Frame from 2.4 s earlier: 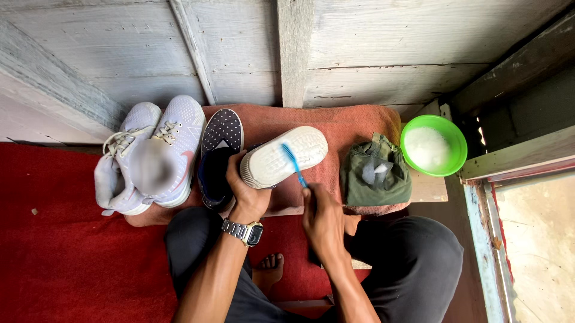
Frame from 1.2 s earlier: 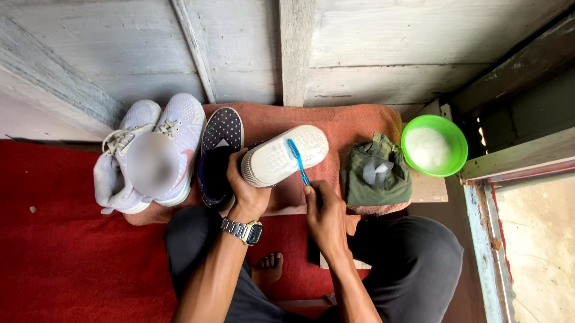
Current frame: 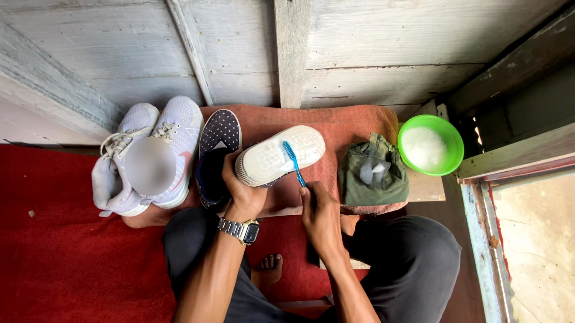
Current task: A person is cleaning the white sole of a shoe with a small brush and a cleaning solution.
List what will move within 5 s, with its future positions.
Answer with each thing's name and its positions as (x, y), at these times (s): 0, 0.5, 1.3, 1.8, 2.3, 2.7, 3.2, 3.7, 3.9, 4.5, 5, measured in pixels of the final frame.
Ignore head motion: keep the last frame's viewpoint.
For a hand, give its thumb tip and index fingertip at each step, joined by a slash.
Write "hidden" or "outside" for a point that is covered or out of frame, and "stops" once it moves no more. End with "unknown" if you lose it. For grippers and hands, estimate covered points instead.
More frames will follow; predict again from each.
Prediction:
blue toothbrush: (296, 168) (312, 162) (292, 179) (292, 167) (299, 168) (297, 168) (285, 184) (281, 185) (295, 171) (289, 178) (299, 169)
right hand: (303, 189)/(302, 192) (318, 184)/(317, 184) (300, 207)/(302, 207) (299, 190)/(299, 190) (308, 191)/(305, 194) (307, 193)/(306, 195) (297, 209)/(297, 207) (294, 207)/(294, 207) (306, 197)/(306, 199) (300, 201)/(300, 204) (309, 192)/(308, 194)

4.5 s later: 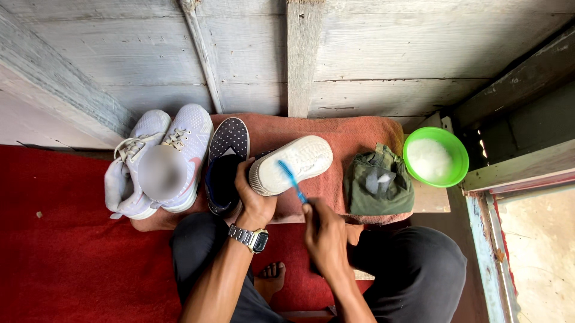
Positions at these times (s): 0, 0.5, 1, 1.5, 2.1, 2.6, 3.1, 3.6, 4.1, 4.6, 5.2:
blue toothbrush: (296, 185) (306, 176) (332, 167) (292, 187) (292, 186) (307, 175) (296, 184) (292, 188) (306, 175) (291, 186) (305, 174)
right hand: (306, 207)/(305, 210) (315, 198)/(314, 201) (338, 189)/(336, 190) (303, 214)/(303, 215) (303, 208)/(303, 209) (315, 197)/(315, 199) (306, 209)/(306, 209) (303, 210)/(303, 210) (316, 198)/(314, 198) (302, 209)/(299, 208) (313, 195)/(312, 196)

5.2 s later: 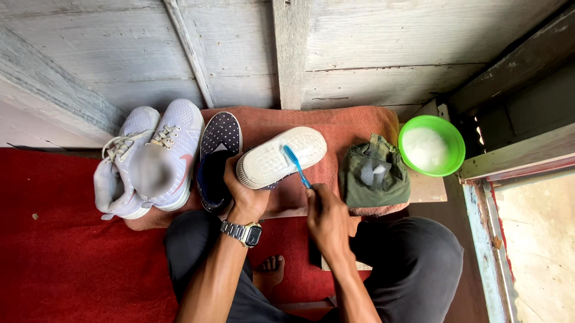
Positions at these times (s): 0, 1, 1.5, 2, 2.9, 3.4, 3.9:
blue toothbrush: (299, 170) (300, 170) (286, 184) (284, 184) (282, 183) (290, 183) (296, 171)
right hand: (308, 191)/(308, 191) (309, 194)/(309, 193) (297, 207)/(293, 207) (295, 205)/(292, 206) (289, 211)/(287, 215) (304, 207)/(305, 205) (307, 192)/(305, 193)

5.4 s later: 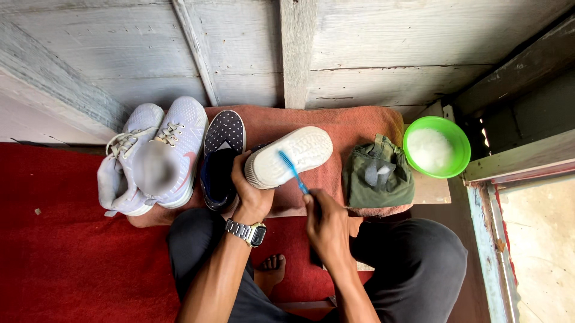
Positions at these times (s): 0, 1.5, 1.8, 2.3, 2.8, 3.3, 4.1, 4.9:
blue toothbrush: (296, 174) (283, 185) (291, 183) (334, 166) (295, 186) (295, 180) (292, 183) (298, 175)
left hand: (246, 153)/(255, 152) (250, 152)/(251, 158) (247, 153)/(257, 150) (245, 153)/(262, 148) (246, 154)/(268, 142) (251, 153)/(263, 149) (251, 153)/(263, 149) (253, 149)/(256, 152)
right hand: (306, 198)/(306, 199) (296, 207)/(294, 204) (304, 206)/(305, 207) (337, 189)/(337, 192) (296, 216)/(294, 224) (304, 204)/(305, 205) (304, 205)/(304, 207) (307, 197)/(304, 198)

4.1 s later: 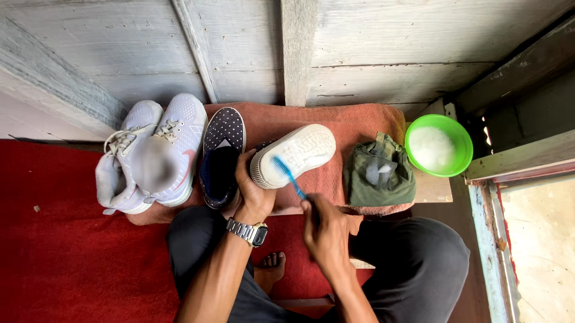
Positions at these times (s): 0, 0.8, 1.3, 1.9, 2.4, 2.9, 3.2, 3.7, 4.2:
blue toothbrush: (293, 181) (299, 173) (306, 169) (290, 178) (306, 167) (334, 161) (326, 168) (305, 168) (307, 165)
right hand: (305, 204)/(304, 205) (308, 195)/(305, 197) (315, 193)/(313, 196) (302, 202)/(303, 203) (313, 188)/(311, 190) (337, 187)/(333, 188) (329, 192)/(326, 198) (313, 190)/(313, 189) (318, 187)/(318, 185)

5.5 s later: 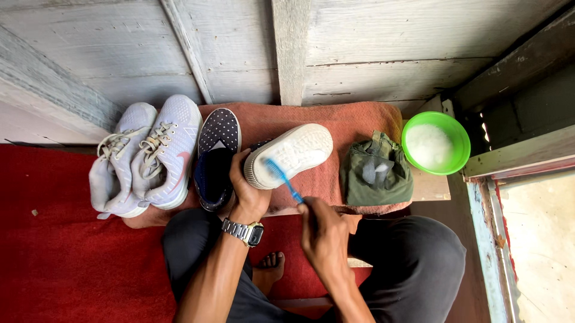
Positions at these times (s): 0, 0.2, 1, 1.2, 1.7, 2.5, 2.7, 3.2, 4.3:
blue toothbrush: (287, 183) (297, 171) (300, 170) (283, 184) (290, 177) (304, 175) (289, 181) (292, 178) (283, 185)
left hand: (244, 151)/(260, 145) (242, 151)/(254, 147) (246, 148)/(248, 152) (249, 148)/(250, 153) (250, 147)/(252, 150) (247, 151)/(254, 152) (247, 152)/(261, 144) (249, 146)/(251, 150) (245, 151)/(257, 146)
right hand: (302, 207)/(301, 206) (305, 196)/(304, 196) (309, 191)/(308, 191) (295, 205)/(295, 203) (300, 198)/(298, 197) (312, 200)/(311, 203) (302, 206)/(304, 207) (303, 198)/(300, 200) (297, 208)/(296, 208)

